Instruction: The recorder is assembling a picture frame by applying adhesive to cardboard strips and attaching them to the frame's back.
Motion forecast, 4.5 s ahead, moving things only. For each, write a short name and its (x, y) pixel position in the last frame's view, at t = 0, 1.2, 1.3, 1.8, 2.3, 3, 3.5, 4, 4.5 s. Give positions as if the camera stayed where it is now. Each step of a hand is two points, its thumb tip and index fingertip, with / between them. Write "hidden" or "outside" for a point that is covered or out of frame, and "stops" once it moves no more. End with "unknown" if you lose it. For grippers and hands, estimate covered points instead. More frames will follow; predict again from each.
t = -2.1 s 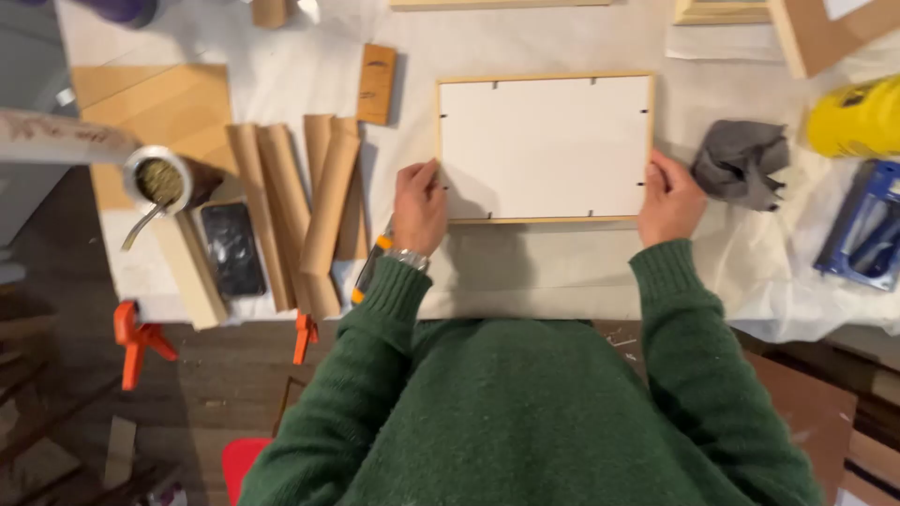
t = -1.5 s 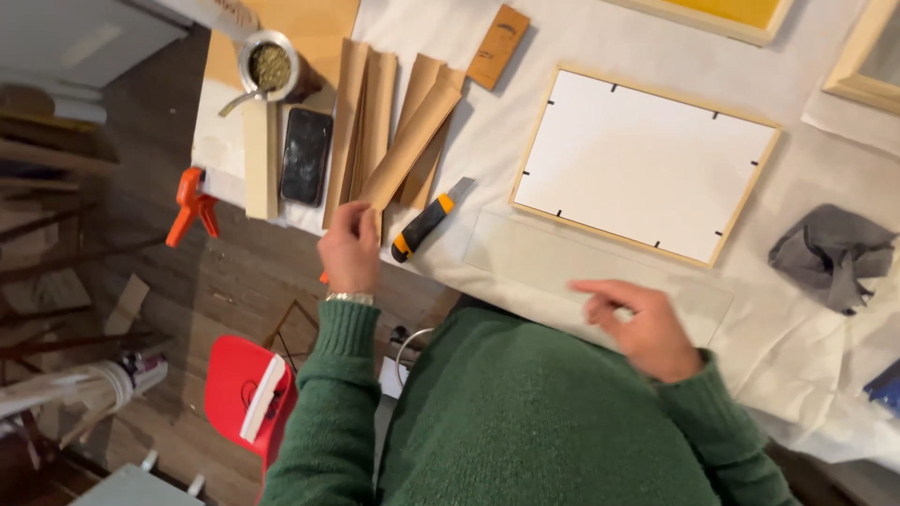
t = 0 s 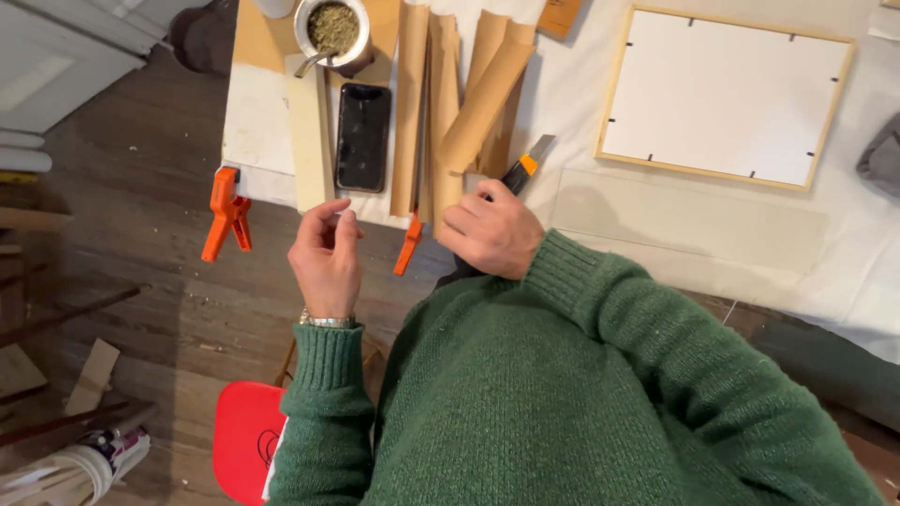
brown paper strip: (487, 105) (666, 259) (669, 249) (714, 235) (744, 214) (744, 214) (744, 214) (744, 214) (735, 206)
brown paper strip: hidden (628, 255) (629, 245) (587, 234) (702, 50) (648, 56) stops
left hand: (349, 213)/(347, 201) (614, 265)/(610, 250) (616, 243)/(602, 233) (620, 213)/(625, 210) (725, 9)/(735, 4) (644, 179)/(639, 171) (676, 203)/(671, 197) (657, 221)/(659, 211) (635, 194)/(623, 179)
right hand: (454, 235)/(451, 230) (785, 266)/(779, 271) (784, 257)/(784, 270) (831, 235)/(820, 233) (866, 241)/(874, 235) outside outside outside outside

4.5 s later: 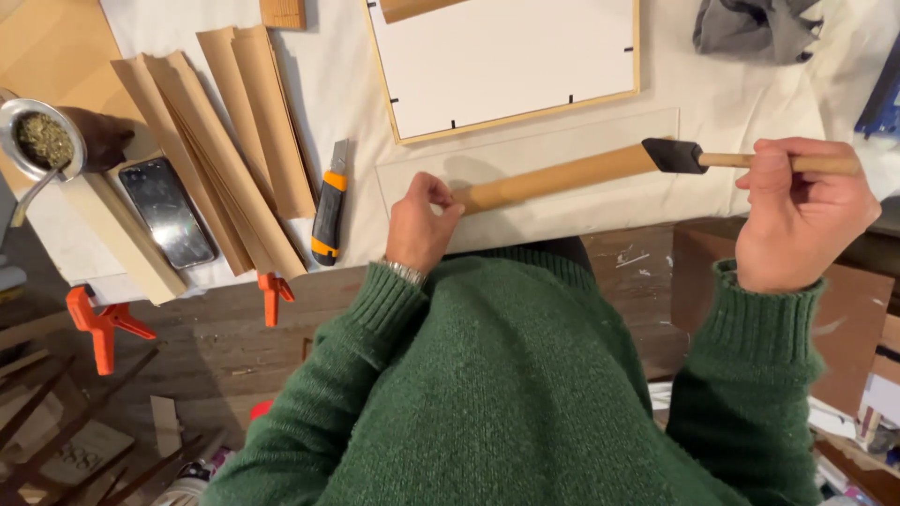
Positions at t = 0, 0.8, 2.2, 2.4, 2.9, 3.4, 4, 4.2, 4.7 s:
brown paper strip: (560, 177) (552, 163) stops
black foam brush with wooden handle: (731, 160) (529, 190) (667, 152) (624, 167) (743, 168) (482, 210) (566, 151) (427, 208) (463, 183)
left hand: (459, 205)/(442, 194) (457, 218)/(456, 201) (448, 228)/(449, 207) (447, 225)/(448, 207) (418, 219)/(412, 208) (408, 302)/(390, 304) stops
right hand: (767, 139)/(768, 157) (508, 186)/(534, 186) (685, 172)/(692, 159) (642, 180)/(646, 169) (739, 183)/(756, 186) (470, 224)/(494, 235) (565, 177)/(561, 186) (421, 231)/(440, 234) (458, 199)/(476, 199)

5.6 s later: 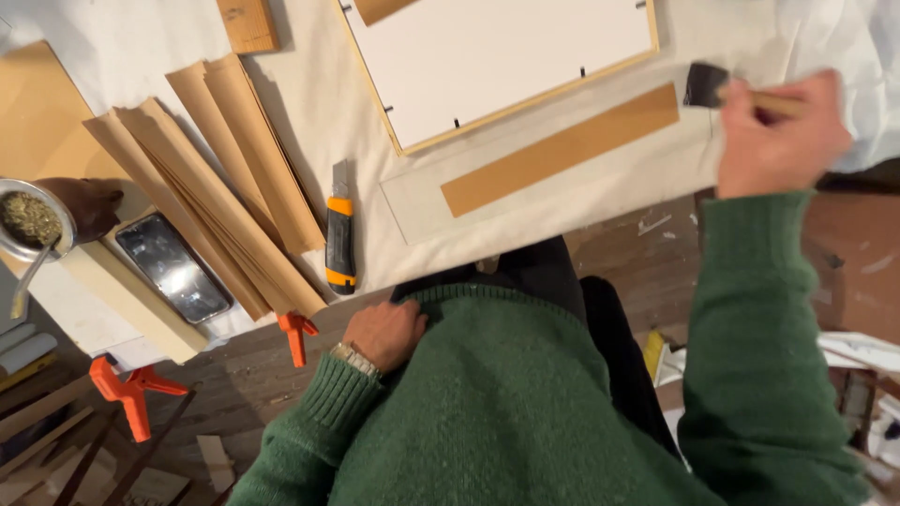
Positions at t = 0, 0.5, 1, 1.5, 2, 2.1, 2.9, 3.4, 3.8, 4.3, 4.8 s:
brown paper strip: (560, 150) (560, 150) (560, 150) (560, 150) (560, 150) (560, 150) (560, 150) (560, 150) (560, 150) (506, 212) (502, 207)
black foam brush with wooden handle: (741, 96) (737, 132) (696, 164) outside outside outside stops
left hand: (424, 320)/(408, 322) (422, 314)/(405, 314) (426, 304)/(409, 304) (477, 284)/(454, 292) (489, 282)/(472, 294) (485, 278)/(468, 290) (470, 281)/(452, 285) (470, 280)/(450, 283) (472, 283)/(452, 284) (478, 280)/(463, 282) (512, 263)/(496, 266)
right hand: (710, 98)/(728, 106) (694, 127)/(712, 146) (698, 167)/(701, 170) outside outside (808, 41)/(788, 38) (670, 144)/(657, 147) (665, 162)/(670, 147) (670, 159)/(660, 152) (617, 152)/(621, 154) (626, 158)/(615, 155)

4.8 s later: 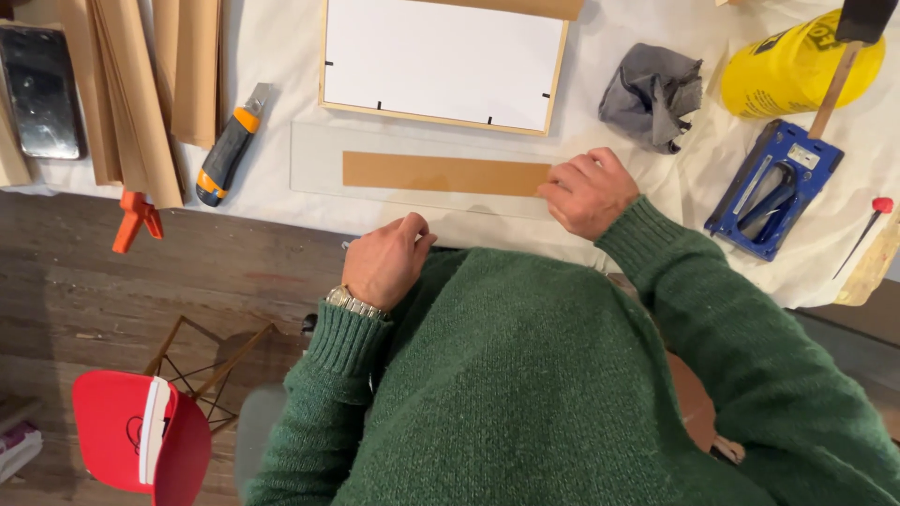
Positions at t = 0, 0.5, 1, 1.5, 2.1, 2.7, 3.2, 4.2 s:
brown paper strip: (447, 174) (482, 169) (471, 127) (474, 118) (472, 117) (468, 111) stops
left hand: (432, 237)/(416, 236) (415, 187)/(410, 175) (358, 113)/(348, 90) (363, 101)/(345, 69) (363, 103)/(354, 80) (438, 187)/(415, 124) (443, 188)/(405, 120) (442, 189)/(406, 121)
right hand: (554, 193)/(548, 184) (563, 158)/(564, 152) (585, 125)/(587, 124) (589, 127)/(591, 124) (582, 125)/(583, 123) stops

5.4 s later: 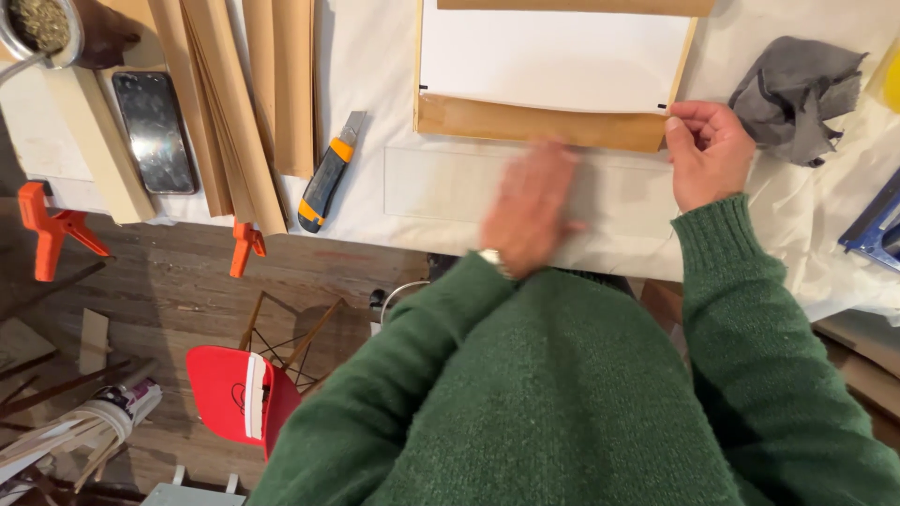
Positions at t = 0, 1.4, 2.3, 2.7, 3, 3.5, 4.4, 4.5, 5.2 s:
grey cloth rag: (796, 98) (796, 98) (795, 99) (768, 170) (734, 250) (642, 157) (465, 134) (593, 122) (545, 112)
left hand: (589, 231)/(572, 150) (627, 220)/(625, 147) (713, 258)/(698, 237) (797, 200)/(782, 144) (792, 247)/(788, 208) (416, 54)/(409, 66) (431, 28)/(416, 57) (429, 32)/(414, 62) (424, 27)/(410, 58)
right hand: (672, 122)/(675, 114) (670, 132)/(683, 118) (740, 140)/(819, 91) (840, 147)/(806, 132) (766, 248)/(738, 218) (640, 177)/(663, 153) (456, 160)/(483, 129) (575, 136)/(596, 126) (510, 129)/(540, 108)

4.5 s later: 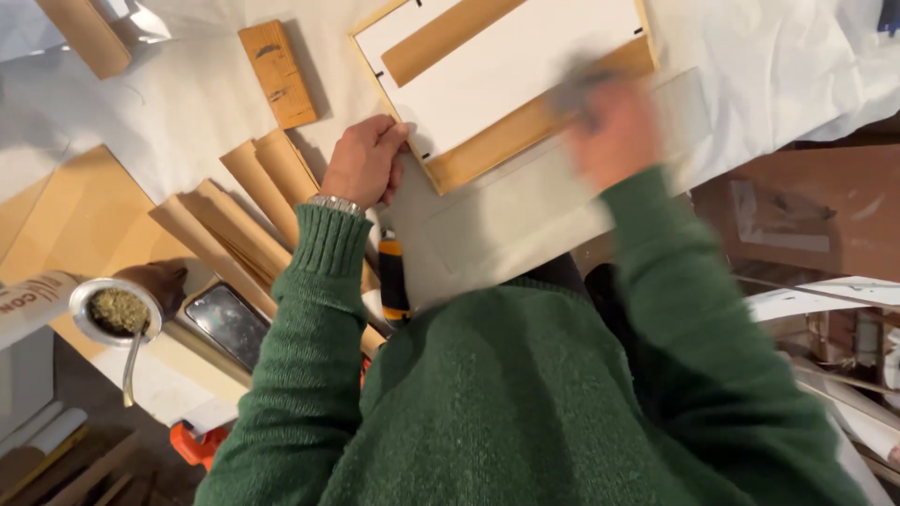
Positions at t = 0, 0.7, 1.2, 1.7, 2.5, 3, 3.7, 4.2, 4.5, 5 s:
wooden picture frame with white backing: (506, 70) (506, 70) (506, 70) (506, 70) (506, 70) (506, 70) (506, 70) (506, 70) (506, 70) (525, 46)
grey cloth rag: (579, 90) (530, 108) (637, 41) (476, 158) (805, 5) (777, 2) stops
left hand: (407, 125)/(408, 154) (400, 123)/(402, 152) (412, 117)/(413, 144) (419, 122)/(415, 149) (407, 120)/(409, 145) (400, 126)/(404, 147) (402, 124)/(404, 146) (406, 124)/(412, 145) (388, 118)/(401, 140) outside
right hand: (576, 121)/(590, 100) (515, 148)/(530, 116) (567, 119)/(581, 96) (508, 163)/(514, 123) (757, 49)/outside (554, 134)/(562, 130) (450, 197)/(453, 188) (631, 102)/(639, 96) (721, 83)/(732, 79) (605, 83)/(594, 144)

